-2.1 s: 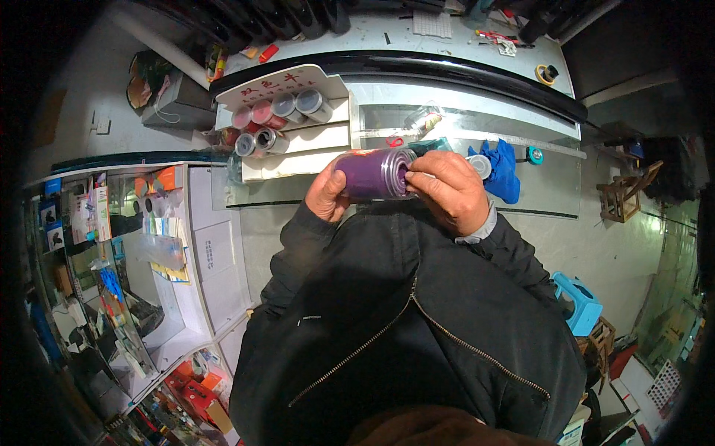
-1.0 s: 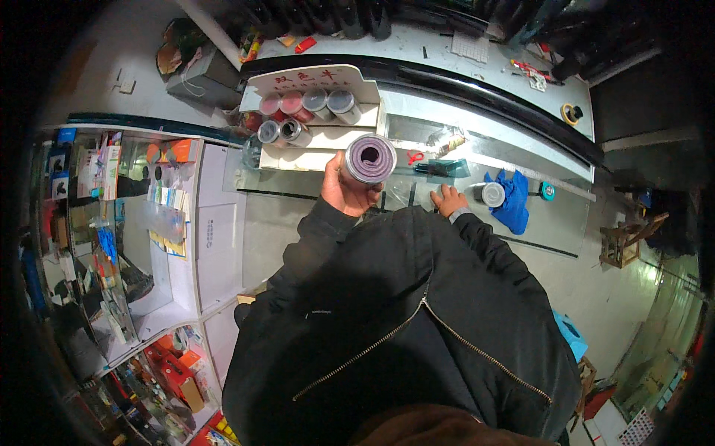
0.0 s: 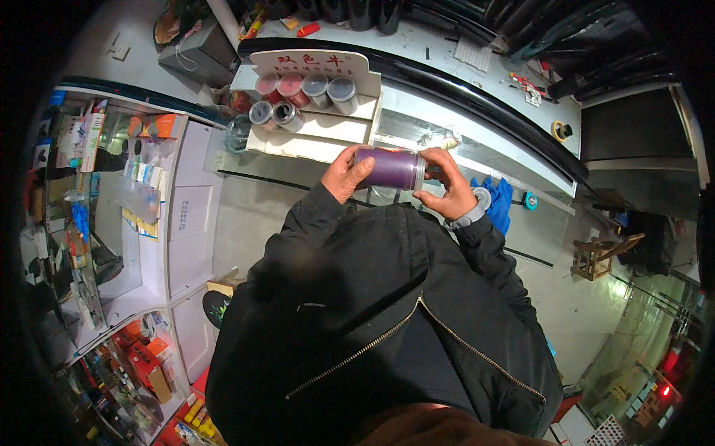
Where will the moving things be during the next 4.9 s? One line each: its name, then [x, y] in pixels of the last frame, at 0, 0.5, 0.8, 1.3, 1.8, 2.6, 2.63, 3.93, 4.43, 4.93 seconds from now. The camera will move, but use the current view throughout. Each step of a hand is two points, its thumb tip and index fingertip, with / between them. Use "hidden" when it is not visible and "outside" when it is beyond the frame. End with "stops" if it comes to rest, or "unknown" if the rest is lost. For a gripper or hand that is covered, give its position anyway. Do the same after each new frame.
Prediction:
clear jar with purple roll: [387, 168] [389, 175] [398, 174] [400, 175] [395, 177] [305, 119] [305, 119] [314, 120] stops
translucent jar lid: [420, 173] [420, 179] [433, 179] [433, 180] [425, 178] [304, 115] [305, 114] stops
clear plastic jar: [479, 200] [479, 200] [479, 200] [479, 200] [479, 200] [479, 200] [479, 200] [426, 175] [414, 174] [383, 162]
translucent jar lid: [483, 198] [483, 198] [483, 198] [483, 198] [483, 198] [483, 198] [483, 198] [467, 185] [453, 192] [455, 191]
black and blue steering wheel cover: hidden hidden hidden hidden hidden hidden hidden [431, 175] [419, 174] [388, 160]
left hand: [370, 158]/[373, 150] [367, 149]/[376, 167] [386, 173]/[380, 149] [390, 179]/[384, 151] [393, 193]/[387, 144] [324, 126]/[298, 116] [324, 126]/[298, 116] [411, 198]/[409, 143] [392, 156]/[411, 157] [354, 127]/[398, 153]
right hand: [418, 196]/[422, 153] [420, 202]/[423, 160] [429, 180]/[427, 162] [423, 191]/[427, 159] [415, 186]/[423, 166] [430, 196]/[441, 181] [434, 200]/[446, 183] [454, 200]/[462, 159] [433, 218]/[460, 164] [449, 211]/[463, 174]

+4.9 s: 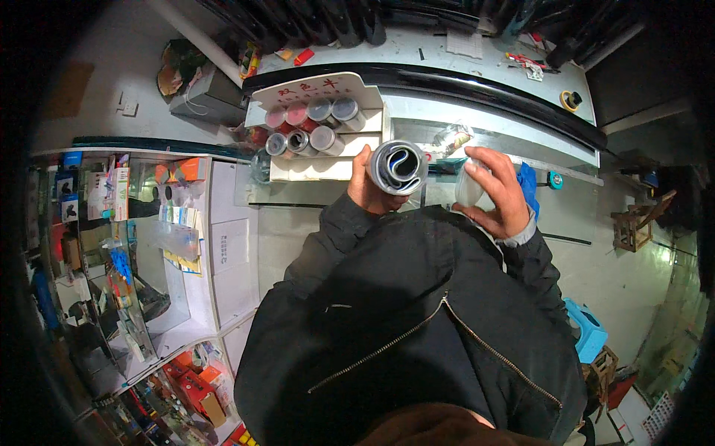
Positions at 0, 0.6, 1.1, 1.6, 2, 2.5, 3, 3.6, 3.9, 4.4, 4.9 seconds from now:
clear plastic jar: [394, 171] [390, 179] [357, 166] [376, 179] [359, 206] [338, 213] [350, 202] [346, 215] [346, 214] [348, 208] [355, 208]
black and blue steering wheel cover: [398, 167] [393, 178] [357, 164] [382, 179] [366, 208] [343, 212] [353, 201] [349, 215] [348, 214] [351, 206] [359, 206]
clear jar with small accessories: [451, 140] [451, 140] [451, 140] [451, 140] [451, 140] [451, 140] [451, 140] [451, 140] [451, 140] [430, 139] [437, 150]
small red thread bundle: [422, 158] [422, 158] [422, 158] [422, 158] [423, 159] [424, 161] [425, 162] hidden hidden hidden [440, 151]
left hand: [358, 143]/[406, 159] [355, 148]/[403, 162] [331, 150]/[381, 169] [340, 157]/[383, 164] [322, 187]/[358, 185] [301, 202]/[335, 194] [311, 188]/[351, 186] [307, 203]/[350, 205] [306, 202]/[350, 203] [313, 195]/[350, 190] [317, 193]/[358, 189]
right hand: [464, 206]/[465, 166] [465, 205]/[467, 175] [475, 200]/[481, 171] [451, 178]/[450, 171] [419, 160]/[419, 159] [419, 160]/[421, 158] [424, 158]/[428, 156] [434, 157]/[438, 155] [447, 155]/[451, 152] [446, 138]/[448, 136] [452, 141]/[451, 133]

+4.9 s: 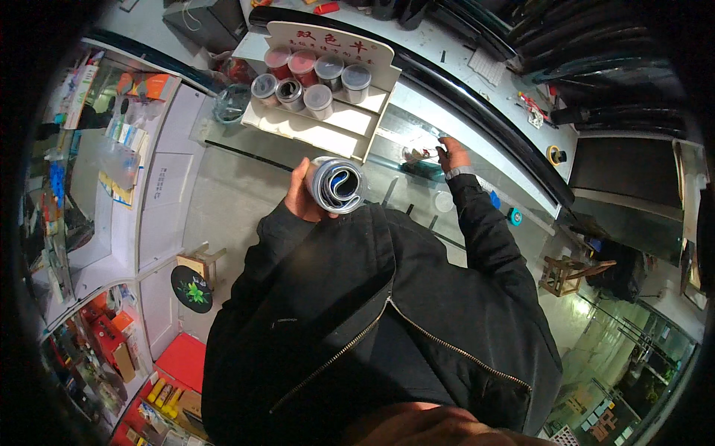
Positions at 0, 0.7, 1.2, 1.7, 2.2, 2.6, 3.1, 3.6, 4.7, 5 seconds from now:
clear plastic jar: [336, 185] [336, 188] [326, 188] [302, 187] [301, 180] [287, 184] [259, 185] [290, 145] [397, 152] [399, 160]
black and blue steering wheel cover: [341, 185] [343, 188] [331, 187] [307, 187] [305, 180] [292, 183] [262, 184] [294, 143] [400, 154] [411, 167]
clear jar with small accessories: [425, 152] [421, 144] [392, 125] [353, 116] [338, 133] [291, 125] [263, 114] stops
small red thread bundle: [425, 153] [418, 147] [392, 143] [365, 140] [335, 138] [315, 133] [292, 128] [271, 124] stops
left hand: [300, 157]/[346, 167] [299, 160]/[344, 170] [289, 165]/[333, 171] [266, 168]/[308, 171] [266, 160]/[305, 164] [252, 168]/[286, 167] [225, 178]/[261, 170] [250, 132]/[293, 134] [367, 119]/[397, 133] [375, 124]/[402, 142]
right hand: [438, 148]/[440, 141] [417, 152]/[435, 126] [394, 140]/[409, 103] [351, 128]/[355, 97] [343, 141]/[335, 117] [304, 144]/[291, 116] [275, 127]/[261, 111] [331, 128]/[327, 117] [448, 196]/[447, 180] [454, 199]/[459, 187]

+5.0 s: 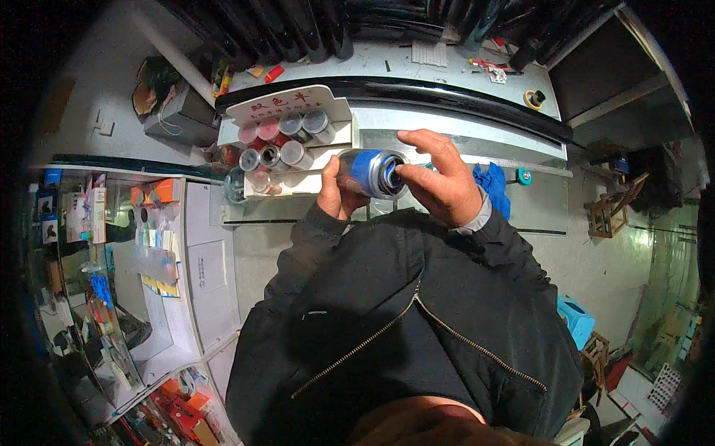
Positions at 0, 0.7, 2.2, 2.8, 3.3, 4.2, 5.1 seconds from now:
clear plastic jar: [368, 173] [371, 175] [385, 162] [383, 161] [344, 148] [364, 186] [390, 198]
black and blue steering wheel cover: [371, 173] [373, 175] [396, 165] [406, 163] [451, 130] [453, 143] [446, 153]
left hand: [330, 153]/[366, 157] [333, 154]/[365, 161] [343, 153]/[366, 145] [337, 151]/[359, 147] [298, 145]/[332, 139] [344, 179]/[371, 185] [366, 190]/[384, 201]
right hand: [414, 181]/[405, 168] [407, 180]/[403, 167] [445, 177]/[448, 175] [456, 173]/[460, 173] [485, 161]/[483, 162] [486, 168]/[486, 171] [480, 177]/[481, 179]

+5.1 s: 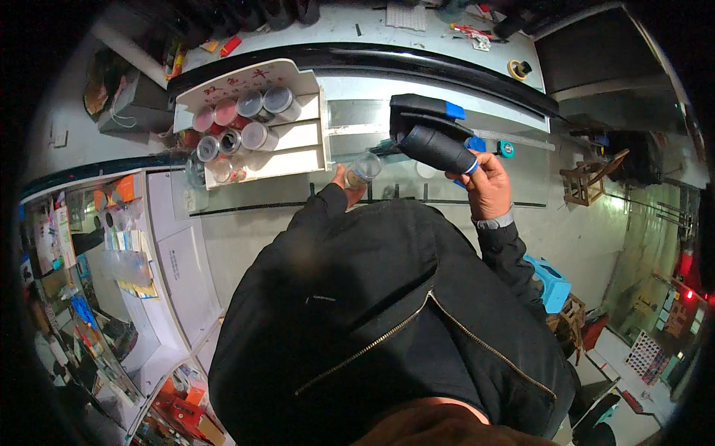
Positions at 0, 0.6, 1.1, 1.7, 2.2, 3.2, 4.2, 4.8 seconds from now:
clear plastic jar: [362, 171] [340, 179] hidden hidden hidden hidden hidden hidden
black and blue steering wheel cover: [431, 134] [415, 144] [397, 188] [381, 201] [369, 213] [379, 221] [394, 250] [413, 248]
left hand: [336, 165]/[356, 174] [318, 192]/[326, 199] [353, 187]/[362, 157] [355, 182]/[355, 168] [317, 167]/[331, 160] [305, 234]/[300, 205] [360, 226]/[383, 201] [363, 260]/[382, 216]
right hand: [469, 162]/[470, 164] [460, 166]/[462, 164] [443, 194]/[444, 191] [453, 225]/[443, 210] [422, 258]/[427, 246] [470, 237]/[470, 234] [429, 292]/[439, 237] [439, 262]/[447, 222]

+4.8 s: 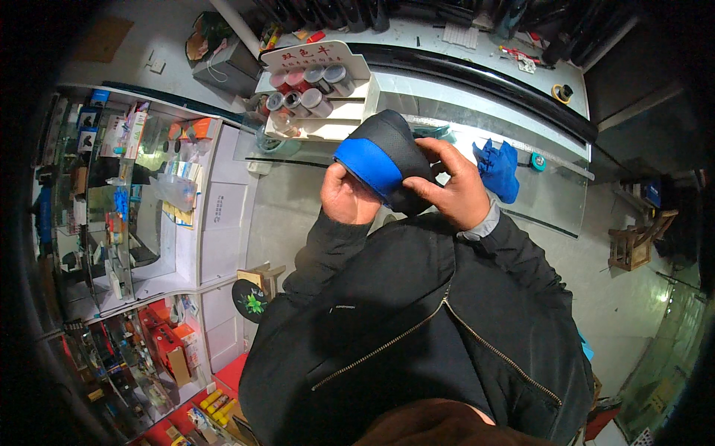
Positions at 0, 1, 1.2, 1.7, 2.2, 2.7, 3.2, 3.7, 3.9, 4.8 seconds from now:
black and blue steering wheel cover: [385, 162] [393, 162] [393, 165] [397, 162] [398, 157] [404, 170] [407, 169] [400, 165] [400, 164] [412, 179]
left hand: [338, 155]/[367, 134] [374, 174]/[382, 141] [382, 179]/[387, 145] [401, 179]/[400, 154] [405, 178]/[398, 166] [386, 177]/[393, 154] [358, 177]/[365, 159] [332, 173]/[330, 159] [334, 174]/[332, 157] [385, 198]/[364, 138]
right hand: [409, 184]/[417, 141] [420, 170]/[424, 143] [422, 172]/[424, 142] [408, 196]/[424, 136] [418, 189]/[422, 130] [444, 170]/[430, 147] [454, 164]/[443, 151] [463, 160]/[457, 146] [463, 160]/[457, 144] [437, 170]/[428, 151]

